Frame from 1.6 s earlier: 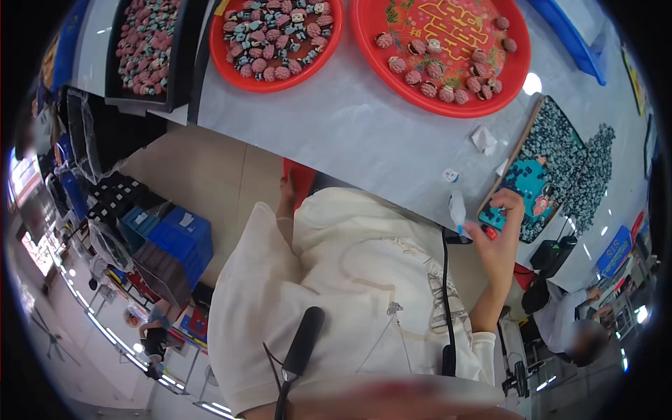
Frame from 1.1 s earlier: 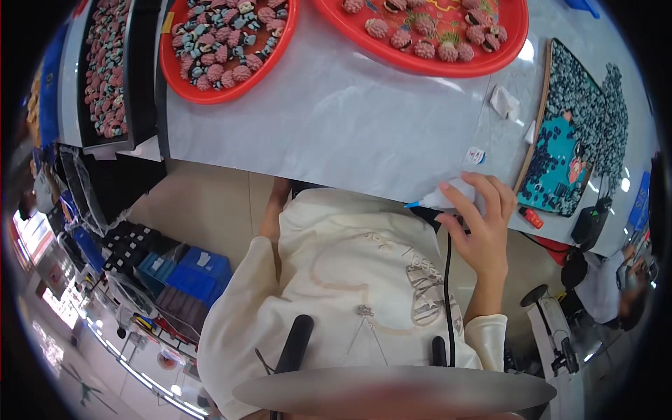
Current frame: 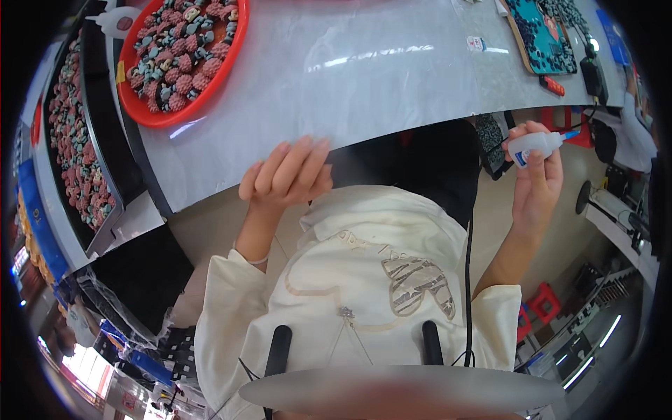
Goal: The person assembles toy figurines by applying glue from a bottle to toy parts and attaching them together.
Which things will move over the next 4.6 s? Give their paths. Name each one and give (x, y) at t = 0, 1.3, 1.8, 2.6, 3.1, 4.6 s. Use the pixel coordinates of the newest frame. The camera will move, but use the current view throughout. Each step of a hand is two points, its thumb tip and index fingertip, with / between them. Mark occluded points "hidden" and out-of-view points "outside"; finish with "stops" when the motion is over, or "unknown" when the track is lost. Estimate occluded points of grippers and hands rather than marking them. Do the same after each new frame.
white glue bottle with blue nozzle: (536, 146) (499, 29) (505, 15) (512, 22) (510, 24) outside
pink-haired figurine head: hidden hidden hidden outside hidden (370, 53)
left hand: (323, 167)/(324, 142) (318, 151)/(323, 132) outside outside (294, 63)/(303, 35) (374, 72)/(362, 49)
right hand: (540, 150)/(531, 124) (503, 19)/(486, 9) (503, 14)/(490, 4) (513, 25)/(497, 6) (514, 23)/(501, 8) (530, 20)/outside

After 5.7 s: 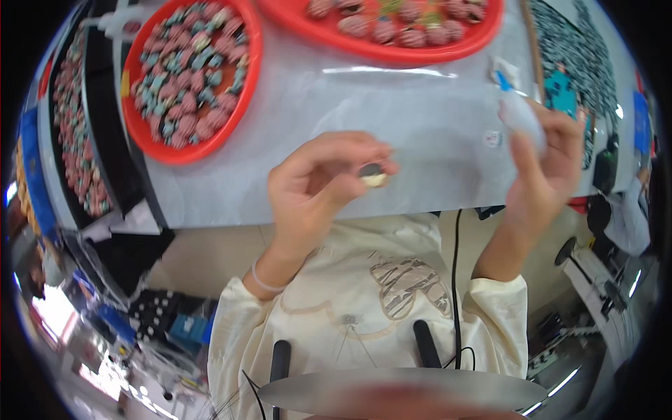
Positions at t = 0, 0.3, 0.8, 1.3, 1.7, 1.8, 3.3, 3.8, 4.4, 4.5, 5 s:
white glue bottle with blue nozzle: (521, 119) (481, 101) stops
pink-haired figurine head: (373, 173) (352, 185) (355, 178) (365, 180) (367, 183) (369, 185) (382, 177) (93, 172) hidden hidden hidden
pink-haired figurine head: (320, 7) (320, 7) (320, 7) (320, 7) (320, 7) (320, 7) (320, 7) (320, 7) (320, 7) (320, 7) (347, 76)
small blue figurine body: hidden hidden hidden hidden (588, 163) (574, 179) (394, 176) (102, 170) hidden hidden hidden
left hand: (364, 194)/(363, 152) (349, 207)/(345, 167) (351, 199)/(350, 159) (357, 202)/(361, 161) (363, 206)/(364, 165) (365, 206)/(366, 164) (383, 192)/(378, 161) (110, 161)/(98, 145) (192, 80)/(189, 56) (204, 72)/(201, 47) (341, 12)/(361, 1)
right hand: (516, 137)/(539, 114) (494, 118)/(509, 94) (567, 82)/(570, 76) (579, 90)/(580, 82) (589, 166)/(595, 148) (579, 193)/(583, 169) (403, 187)/(405, 171) (450, 206)/(450, 159) (456, 187)/(455, 169) (466, 186)/(465, 171) (502, 182)/(504, 172)

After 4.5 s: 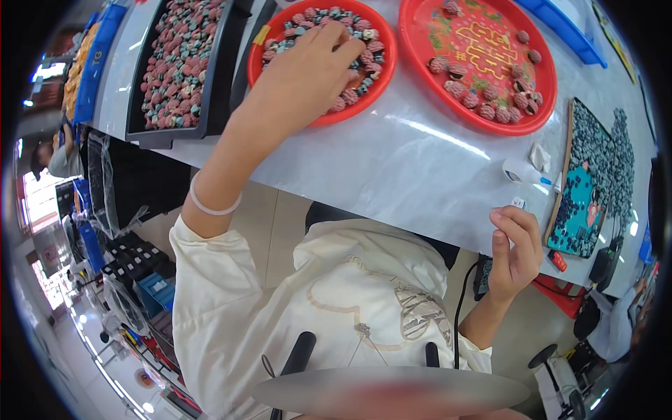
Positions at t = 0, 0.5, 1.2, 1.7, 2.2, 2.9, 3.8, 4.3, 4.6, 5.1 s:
white glue bottle with blue nozzle: (522, 171) (522, 171) (534, 191) (542, 227) (526, 230) (560, 232) (531, 180) stops
pink-haired figurine head: (438, 65) (446, 119) (447, 224) (457, 208) (458, 208) (459, 204) (449, 206) (452, 207) (453, 207) (458, 209)
small blue figurine body: hidden hidden hidden hidden hidden hidden hidden hidden (571, 236) (498, 214)
left hand: (348, 66)/(355, 47) (455, 77)/(470, 75) (446, 231)/(456, 210) (455, 221)/(460, 195) (455, 221)/(461, 191) (457, 217)/(461, 191) (446, 211)/(456, 192) (449, 214)/(458, 195) stops
right hand: (496, 228)/(498, 216) (520, 237)/(524, 229) (531, 193)/(541, 172) (551, 246)/(552, 209) (529, 246)/(539, 215) (556, 251)/(574, 229) (593, 184)/(597, 179) (605, 197)/(606, 186) (577, 242)/(578, 225) (499, 228)/(506, 209)

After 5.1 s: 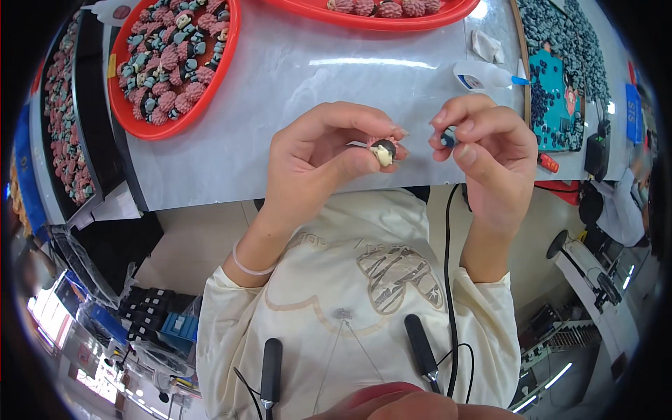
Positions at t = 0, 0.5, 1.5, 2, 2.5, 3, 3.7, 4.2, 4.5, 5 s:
white glue bottle with blue nozzle: (483, 77) (483, 77) (483, 77) (483, 77) (483, 77) (484, 75) (503, 138) (479, 165) (470, 179) (505, 87)
pink-haired figurine head: (383, 152) (387, 154) (341, 142) hidden hidden hidden hidden hidden hidden hidden
pink-haired figurine head: outside outside outside outside (310, 29) (348, 123) (372, 148) (373, 148) (370, 148) (364, 151)
small blue figurine body: (448, 138) (410, 156) (359, 151) hidden hidden hidden hidden hidden hidden hidden
left hand: (376, 166)/(379, 126) (379, 165)/(381, 130) (351, 156)/(345, 107) (181, 53)/(181, 30) outside (359, 146)/(367, 116) (373, 168)/(369, 127) (378, 171)/(370, 129) (374, 170)/(367, 129) (366, 170)/(362, 134)
right hand: (457, 156)/(458, 127) (417, 165)/(430, 142) (405, 179)/(409, 150) (469, 150)/(471, 130) (505, 140)/(510, 127) (477, 88)/(485, 63) (530, 171)/(519, 109) (479, 215)/(503, 137) (450, 237)/(494, 153) (499, 103)/(525, 84)

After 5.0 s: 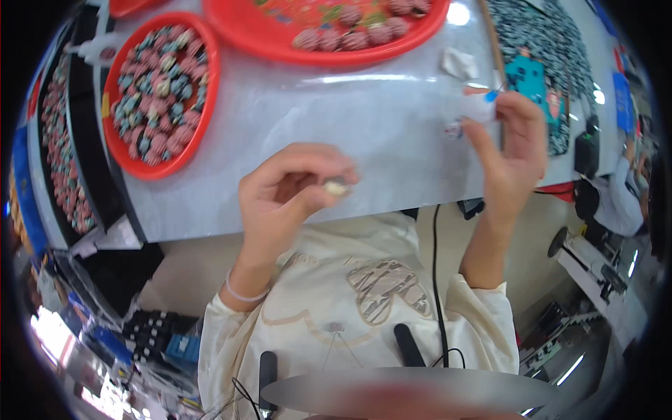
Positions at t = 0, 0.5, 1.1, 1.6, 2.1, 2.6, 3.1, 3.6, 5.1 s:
white glue bottle with blue nozzle: (475, 107) (450, 110) stops
pink-haired figurine head: (337, 186) (335, 180) (339, 183) (337, 184) (339, 184) (340, 184) (339, 185) (344, 188) (310, 198)
small blue figurine body: hidden hidden hidden hidden hidden hidden (554, 124) (447, 199) (321, 208)
right hand: (473, 121)/(498, 99) (541, 56)/(542, 50) (537, 48)/(539, 46) (548, 51)/(544, 40) (533, 54)/(530, 44) (535, 74)/(531, 60) (559, 130)/(554, 107) (457, 211)/(455, 182) (368, 231)/(374, 189)

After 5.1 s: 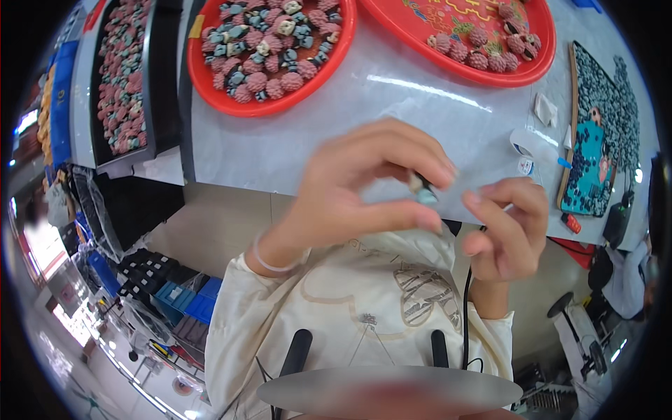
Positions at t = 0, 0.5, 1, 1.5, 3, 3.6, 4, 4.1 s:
white glue bottle with blue nozzle: (533, 148) (533, 148) (533, 148) (533, 148) (534, 200) (574, 198) (535, 135) (532, 133)
pink-haired figurine head: (440, 43) (440, 43) hidden hidden (439, 167) (443, 169) (426, 170) (426, 168)
left hand: (424, 188)/(431, 146) (273, 26)/(267, 9) (425, 16)/outside (462, 30)/(449, 16) (442, 183)/(442, 143) (446, 184)/(444, 147) (429, 182)/(431, 152) (427, 181)/(430, 151)
right hand: (459, 229)/(474, 193) (532, 205)/(534, 187) (543, 206)/(545, 192) (552, 180)/(557, 164) (523, 241)/(548, 173) (569, 220)/(586, 182) (533, 150)/(551, 128) (543, 148)/(557, 126)

